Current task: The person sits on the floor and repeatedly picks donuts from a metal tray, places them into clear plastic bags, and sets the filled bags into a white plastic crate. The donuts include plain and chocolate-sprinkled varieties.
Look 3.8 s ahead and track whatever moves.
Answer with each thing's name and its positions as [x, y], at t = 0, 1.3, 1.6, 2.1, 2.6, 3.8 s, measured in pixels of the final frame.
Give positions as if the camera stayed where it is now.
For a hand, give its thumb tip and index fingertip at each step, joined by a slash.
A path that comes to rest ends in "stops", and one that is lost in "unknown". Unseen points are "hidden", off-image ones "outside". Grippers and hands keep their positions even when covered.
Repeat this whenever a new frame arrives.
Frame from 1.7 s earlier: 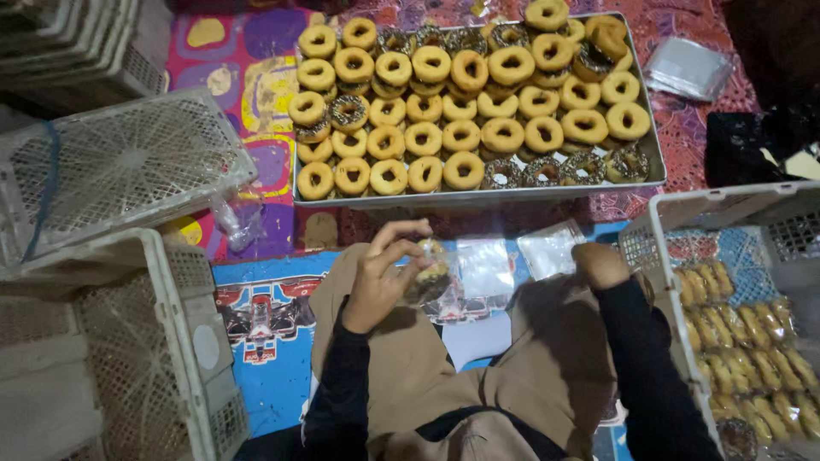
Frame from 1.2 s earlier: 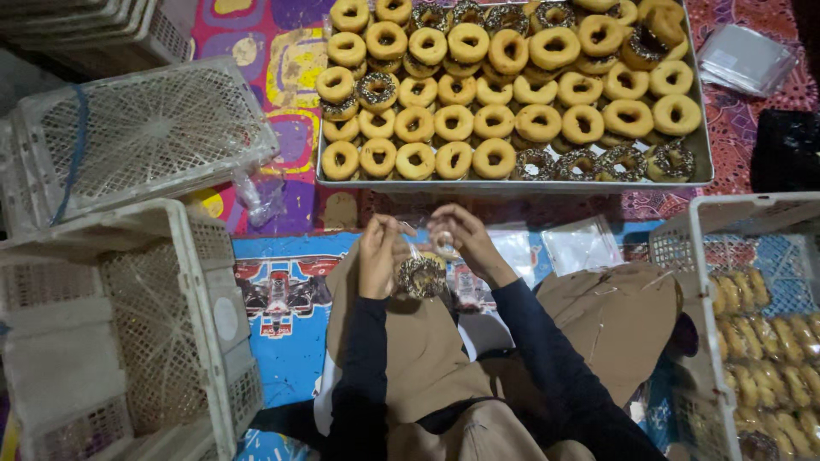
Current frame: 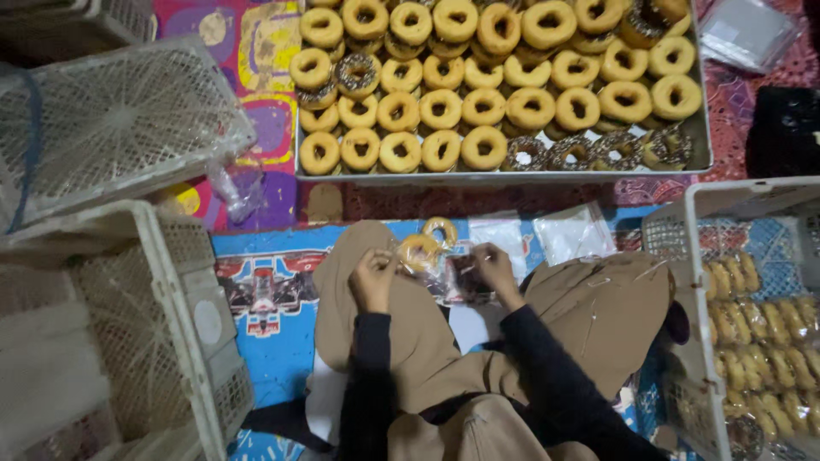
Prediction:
bagged sprinkled donut: [419, 254] [439, 234] [439, 234] [439, 234] [439, 234] hidden
chocolate-sprinkled donut: [484, 149] [484, 149] [483, 141] [485, 242] [481, 233] [431, 271]
clear plastic bag: hidden [420, 217] [397, 218] [449, 215] [481, 224] [435, 261]
left hand: [397, 257]/[390, 259] [402, 197]/[404, 186] [366, 206]/[378, 199] [417, 206]/[440, 190] [471, 244]/[453, 195] [418, 234]/[416, 229]
right hand: [474, 246]/[472, 250] [471, 206]/[482, 184] [482, 161]/[475, 117] [475, 268]/[535, 204] [500, 235]/[540, 200] [548, 249]/[553, 211]

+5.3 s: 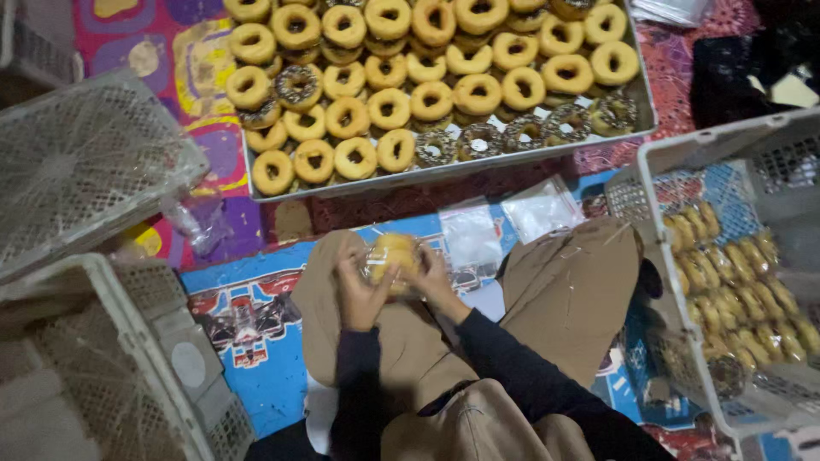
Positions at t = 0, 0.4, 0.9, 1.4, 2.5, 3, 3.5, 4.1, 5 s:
bagged sprinkled donut: [395, 269] [446, 293] [803, 200] [775, 211] [777, 224] [777, 224] hidden hidden hidden
bagged donut: [396, 282] [441, 312] [782, 207] hidden [758, 226] [758, 226] hidden hidden hidden
chocolate-sprinkled donut: [393, 255] [443, 276] outside [796, 207] [797, 220] [797, 220] hidden hidden hidden
clear plastic bag: [388, 259] [440, 276] outside hidden hidden hidden hidden hidden hidden
clear plastic bag: hidden hidden hidden hidden hidden hidden [490, 233] [467, 241] [393, 246]
left hand: [394, 267]/[354, 246] [440, 312]/[426, 261] [552, 272]/[556, 253] [504, 250]/[509, 247] [469, 256]/[479, 253] [447, 268]/[459, 267] [428, 281]/[423, 266] [426, 294]/[418, 280] [362, 218]/[382, 203]
right hand: [398, 270]/[409, 241] [436, 325]/[442, 263] [778, 209]/outside [749, 197]/[804, 199] outside [797, 445]/[800, 451] [501, 255]/[500, 240] [467, 234]/[465, 228] [409, 282]/[392, 254]

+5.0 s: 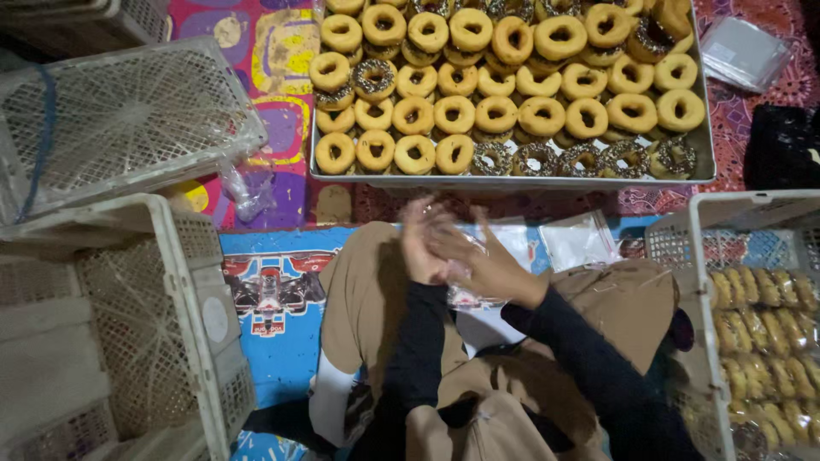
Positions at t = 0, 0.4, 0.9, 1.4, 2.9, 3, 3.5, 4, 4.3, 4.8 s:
chocolate-sprinkled donut: [455, 154] [449, 154] [491, 231] [446, 235] [464, 252] [439, 261] [430, 253] [398, 278] [441, 242] [438, 235]
clear plastic bag: [436, 237] [376, 240] [423, 221] [449, 233] [470, 256] [447, 260] [427, 237] [401, 278] [441, 242] [436, 235]
left hand: [410, 206]/[428, 196] [347, 231]/[360, 224] [385, 212]/[404, 197] [435, 227]/[424, 190] [447, 267]/[448, 255] [433, 243]/[430, 236] [389, 210]/[387, 216] [378, 282]/[372, 288] [426, 230]/[423, 232] [514, 242]/[511, 234]
right hand: [448, 273]/[435, 244] [448, 163]/[428, 158] [496, 257]/[549, 192] [469, 265]/[489, 221] [548, 252]/[544, 232] [543, 249]/[545, 230] [443, 205]/[452, 224] [455, 258]/[452, 261] [502, 248]/[500, 240] [522, 263]/[512, 254]

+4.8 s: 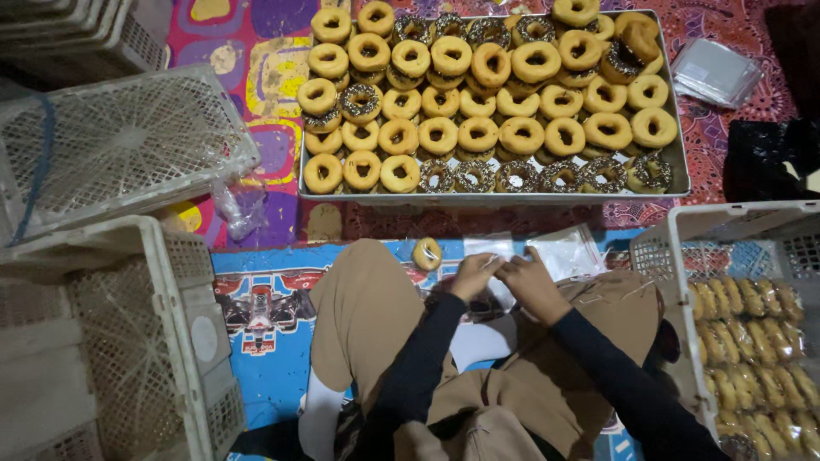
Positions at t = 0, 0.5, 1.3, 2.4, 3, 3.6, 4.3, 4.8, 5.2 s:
chocolate-sprinkled donut: [400, 173] [400, 173] [420, 163] [486, 320] [495, 277] [418, 279] [425, 247] stops
clear plastic bag: [495, 271] [490, 274] [356, 242] [486, 305] [491, 280] [414, 263] [425, 249] stops
clear plastic bag: hidden hidden hidden hidden hidden hidden [486, 266] [485, 266] [470, 250]
left hand: [503, 258]/[499, 250] [521, 294]/[510, 272] [322, 240]/[343, 226] [485, 264]/[486, 251] [480, 285]/[484, 276] [386, 234]/[386, 236] [416, 248]/[409, 246] [482, 259]/[457, 229] [488, 268]/[460, 236]
right hand: [511, 278]/[501, 270] [510, 280]/[520, 243] [410, 176]/[427, 141] [505, 290]/[502, 231] [514, 296]/[504, 282] [432, 235]/[438, 243] [489, 262]/[491, 247] [504, 269]/[498, 270] [484, 266]/[505, 212]

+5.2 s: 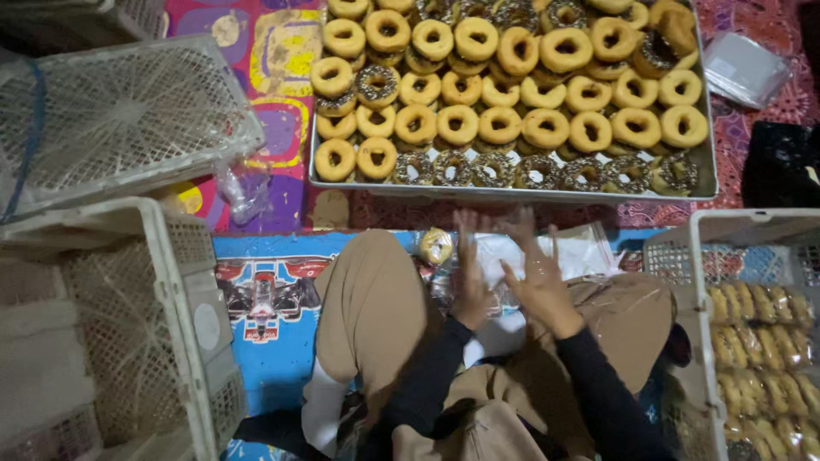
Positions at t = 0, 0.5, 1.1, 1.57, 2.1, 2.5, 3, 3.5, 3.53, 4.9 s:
chocolate-sprinkled donut: [377, 85] [369, 80] [438, 245] [461, 260] [523, 283] [519, 298] [499, 291] [479, 284] [478, 285] [437, 241]
clear plastic bag: [487, 250] [333, 251] [407, 234] [457, 255] [524, 290] [515, 306] [479, 304] [482, 296] [481, 296] [437, 241]
left hand: [505, 268]/[477, 234] [295, 243]/[306, 235] [369, 226]/[390, 204] [432, 258]/[420, 214] [504, 300]/[502, 290] [509, 311]/[505, 302] [471, 311]/[476, 308] [484, 304]/[483, 301] [476, 302]/[474, 300] [438, 241]/[419, 232]
right hand: [500, 266]/[525, 212] [361, 102]/[380, 46] [435, 269]/[487, 204] [478, 272]/[506, 225] [548, 301]/[535, 272] [521, 323]/[526, 309] [551, 280]/[561, 269] [506, 304]/[507, 299] [520, 289]/[522, 279] [441, 250]/[460, 250]

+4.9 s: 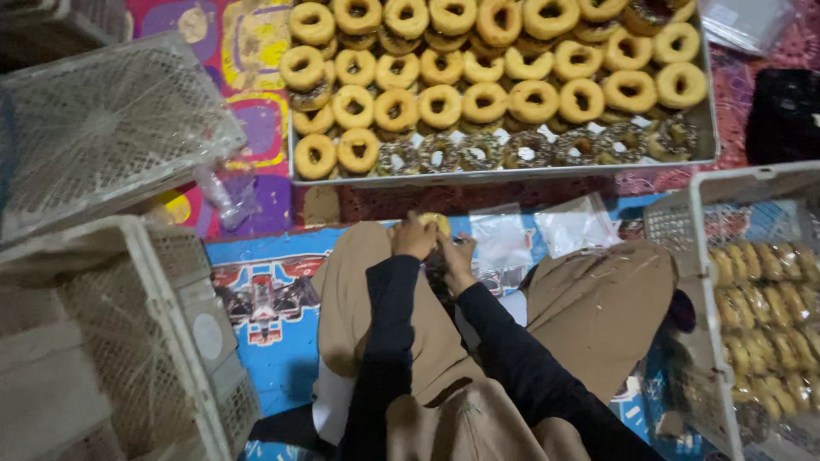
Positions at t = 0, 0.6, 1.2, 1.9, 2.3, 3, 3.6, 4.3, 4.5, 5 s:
chocolate-sprinkled donut: hidden [621, 279] [661, 247] [694, 220] [683, 223] [665, 228] stops
chocolate-sprinkled donut: hidden [654, 274] [685, 240] [707, 216] [697, 220] [679, 226] stops
chocolate-sprinkled donut: [433, 227] [637, 273] [698, 204] [712, 213] hidden hidden hidden hidden hidden hidden
chocolate-sprinkled donut: [302, 67] [302, 67] [302, 67] [302, 67] [302, 67] [302, 67] [302, 67] [369, 115] [471, 227] [506, 255]
clear plastic bag: [433, 227] [637, 273] hidden hidden hidden hidden hidden hidden hidden hidden
clear plastic bag: hidden hidden hidden [503, 238] [503, 238] [496, 238] [382, 219] [359, 223] [398, 213] [447, 227]
left hand: [433, 227]/[413, 219] [569, 277]/[561, 226] [500, 237]/[507, 231] [472, 260]/[485, 257] [455, 270]/[466, 264] [503, 234]/[491, 246] [341, 201]/[366, 191] [306, 217]/[326, 197] [354, 213]/[373, 187] [415, 235]/[424, 203]
right hand: [437, 235]/[457, 233] [616, 289]/[644, 249] [682, 205]/[704, 202] [704, 218]/[717, 207] [540, 239]/[535, 219] [514, 254]/[510, 249] [401, 250]/[385, 236] [367, 136]/[372, 70] [464, 246]/[523, 174] [510, 283]/[581, 218]

